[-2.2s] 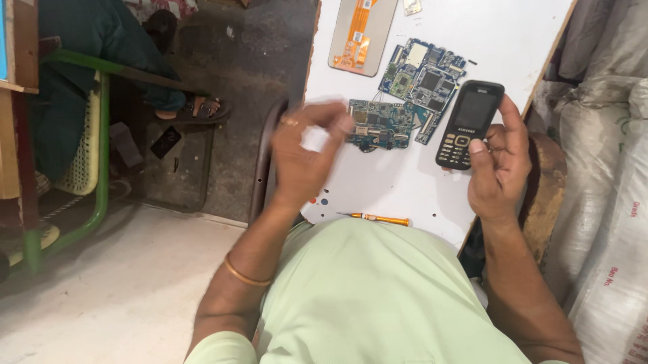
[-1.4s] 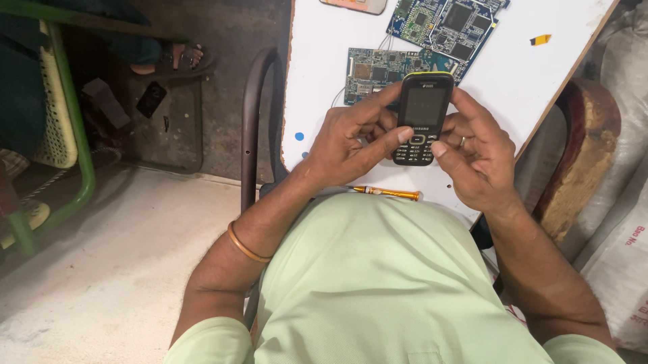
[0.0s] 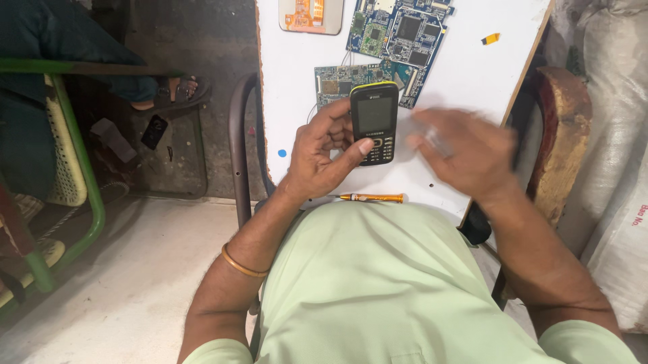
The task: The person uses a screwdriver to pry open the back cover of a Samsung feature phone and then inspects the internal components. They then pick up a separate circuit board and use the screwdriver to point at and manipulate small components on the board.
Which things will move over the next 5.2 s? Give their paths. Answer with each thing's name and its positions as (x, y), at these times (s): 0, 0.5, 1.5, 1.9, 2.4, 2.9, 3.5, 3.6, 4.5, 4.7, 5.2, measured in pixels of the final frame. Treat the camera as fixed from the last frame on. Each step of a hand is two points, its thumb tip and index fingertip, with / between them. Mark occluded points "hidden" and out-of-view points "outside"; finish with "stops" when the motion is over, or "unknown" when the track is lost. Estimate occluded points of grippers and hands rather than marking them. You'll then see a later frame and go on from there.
black and yellow Samsung feature phone: (375, 123) (360, 112) (318, 102) (342, 112) (388, 125) (382, 131) (379, 124) (371, 121) (399, 136) (385, 126) (401, 130)
orange precision screwdriver: (369, 197) (369, 197) (369, 190) (430, 126) (420, 103) (411, 107) (412, 127) (435, 117) (457, 83) (471, 87) (428, 144)
left hand: (367, 142)/(361, 98) (354, 130)/(343, 87) (331, 132)/(292, 79) (348, 135)/(335, 92) (375, 149)/(378, 108) (371, 154)/(370, 111) (355, 128)/(391, 109) (346, 120)/(384, 104) (374, 142)/(406, 117) (372, 142)/(393, 121) (395, 177)/(381, 101)
right hand: (420, 127)/(430, 101) (489, 76)/(493, 45) (378, 195)/(376, 185) (434, 138)/(431, 121) (402, 143)/(404, 119) (400, 147)/(400, 125) (391, 159)/(394, 141) (403, 148)/(409, 129) (396, 154)/(435, 87) (397, 157)/(439, 97) (409, 150)/(407, 131)

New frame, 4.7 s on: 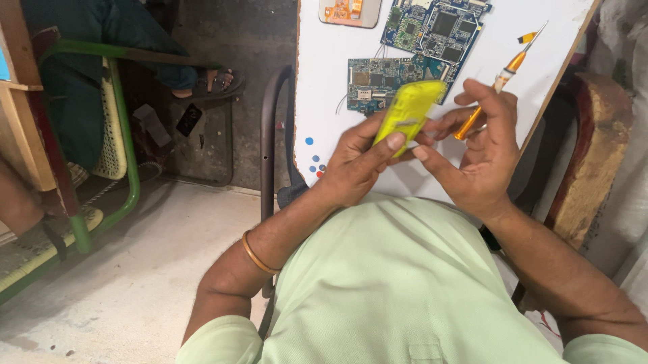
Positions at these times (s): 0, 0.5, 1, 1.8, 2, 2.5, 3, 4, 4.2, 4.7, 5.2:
black and yellow Samsung feature phone: (408, 119) (424, 124) (415, 120) (410, 115) (407, 111) (406, 108) (412, 109) (403, 128) (374, 120) (373, 107) (374, 111)
orange precision screwdriver: (498, 85) (451, 141) (443, 122) (434, 138) (428, 139) (428, 152) (437, 144) (458, 125) (461, 123) (469, 150) (456, 157)
left hand: (394, 134)/(417, 115) (414, 171)/(406, 93) (398, 167)/(406, 116) (390, 156)/(394, 125) (389, 151)/(394, 137) (383, 142)/(393, 130) (383, 133)/(399, 137) (417, 164)/(398, 89) (386, 144)/(393, 88) (364, 117)/(391, 89) (368, 126)/(392, 91)
right hand: (418, 151)/(465, 93) (430, 144)/(430, 127) (433, 129)/(426, 123) (423, 154)/(417, 135) (426, 146)/(415, 134) (430, 131)/(410, 127) (433, 137)/(420, 133) (413, 150)/(418, 122) (414, 162)/(421, 122) (486, 160)/(453, 150) (447, 155)/(444, 138)

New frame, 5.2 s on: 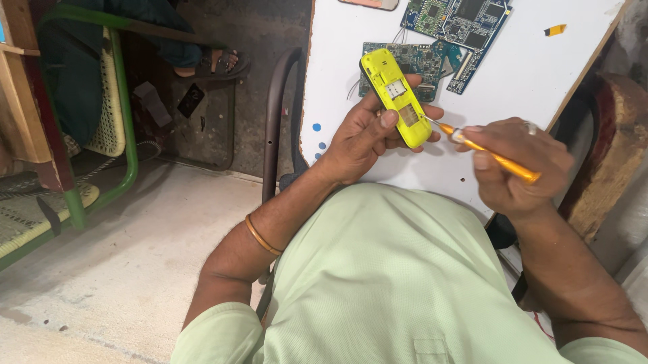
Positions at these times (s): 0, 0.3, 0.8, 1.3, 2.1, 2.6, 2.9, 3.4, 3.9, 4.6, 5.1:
black and yellow Samsung feature phone: (396, 98) (396, 99) (400, 101) (427, 95) (448, 95) (439, 84) (446, 76) (460, 95) (442, 103) (440, 96) (456, 92)
orange precision screwdriver: (484, 152) (456, 159) (452, 162) (483, 120) (495, 109) (493, 105) (504, 104) (491, 146) (493, 91) (483, 90) (479, 119)
left hand: (391, 113)/(415, 78) (395, 116)/(416, 80) (400, 121)/(420, 84) (435, 131)/(421, 61) (448, 142)/(426, 50) (434, 132)/(397, 42) (426, 119)/(403, 43) (434, 126)/(428, 88) (434, 127)/(436, 82) (434, 131)/(431, 78) (429, 130)/(432, 81)
right hand: (476, 149)/(472, 131) (443, 148)/(443, 133) (435, 147)/(435, 135) (488, 120)/(467, 114) (519, 101)/(488, 109) (523, 98)/(492, 108) (532, 104)/(504, 103) (502, 120)/(507, 110) (474, 121)/(485, 105) (461, 127)/(474, 100) (474, 119)/(466, 108)

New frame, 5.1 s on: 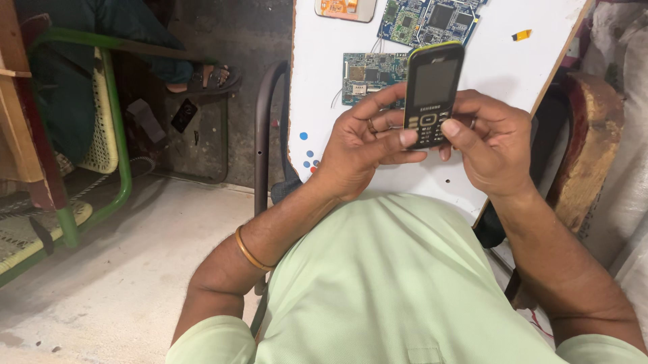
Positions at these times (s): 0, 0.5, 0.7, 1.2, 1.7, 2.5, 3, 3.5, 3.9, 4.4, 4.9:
black and yellow Samsung feature phone: (431, 97) (430, 99) (432, 97) (434, 95) (434, 100) (424, 80) (433, 92) (434, 86) (371, 100) (393, 114) (408, 131)
orange precision screwdriver: (454, 121) (453, 147) (455, 147) (449, 148) (451, 150) (444, 145) (447, 135) (449, 125) (434, 127) (435, 164) (425, 162)
left hand: (408, 134)/(409, 87) (402, 124)/(417, 120) (403, 118)/(420, 126) (402, 116)/(421, 125) (404, 121)/(421, 126) (403, 122)/(415, 114) (399, 124)/(415, 123) (405, 115)/(413, 89) (367, 108)/(410, 87) (366, 103)/(410, 113) (386, 112)/(418, 141)
right hand: (450, 122)/(442, 111) (455, 125)/(442, 117) (456, 123)/(444, 115) (452, 126)/(437, 117) (458, 130)/(442, 122) (447, 122)/(432, 116) (441, 135)/(424, 120) (434, 134)/(429, 112) (426, 154)/(418, 133) (427, 173)/(425, 149) (413, 169)/(417, 153)

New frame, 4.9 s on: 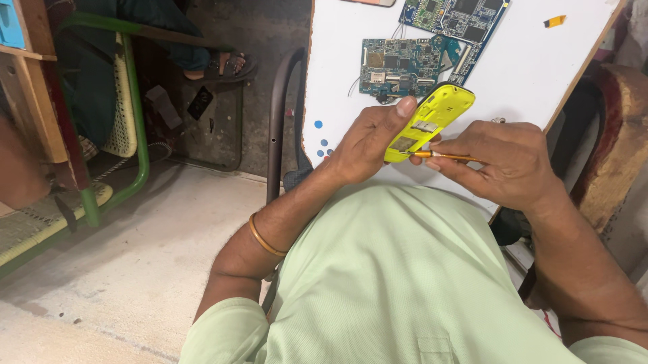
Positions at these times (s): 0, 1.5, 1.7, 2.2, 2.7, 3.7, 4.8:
black and yellow Samsung feature phone: (427, 122) (427, 117) (422, 111) (397, 91) (440, 93) (442, 82) (443, 85)
orange precision screwdriver: (443, 156) (455, 151) (452, 145) (472, 87) (460, 124) (466, 112) (467, 110)
left hand: (406, 102)/(437, 134) (399, 94)/(436, 138) (397, 91)/(437, 126) (401, 84)/(413, 109) (407, 94)/(429, 118) (416, 108)/(430, 117) (417, 113)/(428, 110)
right hand: (431, 162)/(436, 146) (435, 157)/(444, 145) (437, 149)/(447, 140) (475, 110)/(464, 100) (449, 130)/(440, 120) (468, 116)/(452, 109) (466, 115)/(451, 107)

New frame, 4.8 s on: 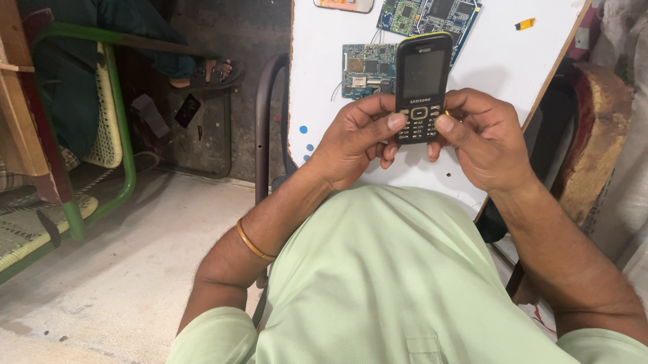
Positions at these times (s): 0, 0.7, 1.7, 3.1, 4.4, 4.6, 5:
black and yellow Samsung feature phone: (421, 89) (425, 100) (430, 87) (428, 83) (425, 86) (414, 94) (389, 82)
orange precision screwdriver: (447, 112) hidden (444, 139) (447, 133) (468, 90) (456, 96) (460, 95)
left hand: (397, 117)/(409, 114) (404, 130)/(409, 125) (396, 117)/(415, 113) (393, 113)/(412, 112) (399, 117)/(405, 76) (408, 125)/(404, 74) (357, 94)/(403, 101)
right hand: (445, 117)/(431, 110) (457, 125)/(428, 116) (458, 107)/(427, 111) (460, 109)/(438, 110) (422, 151)/(434, 119) (410, 157)/(427, 129) (426, 154)/(432, 116)

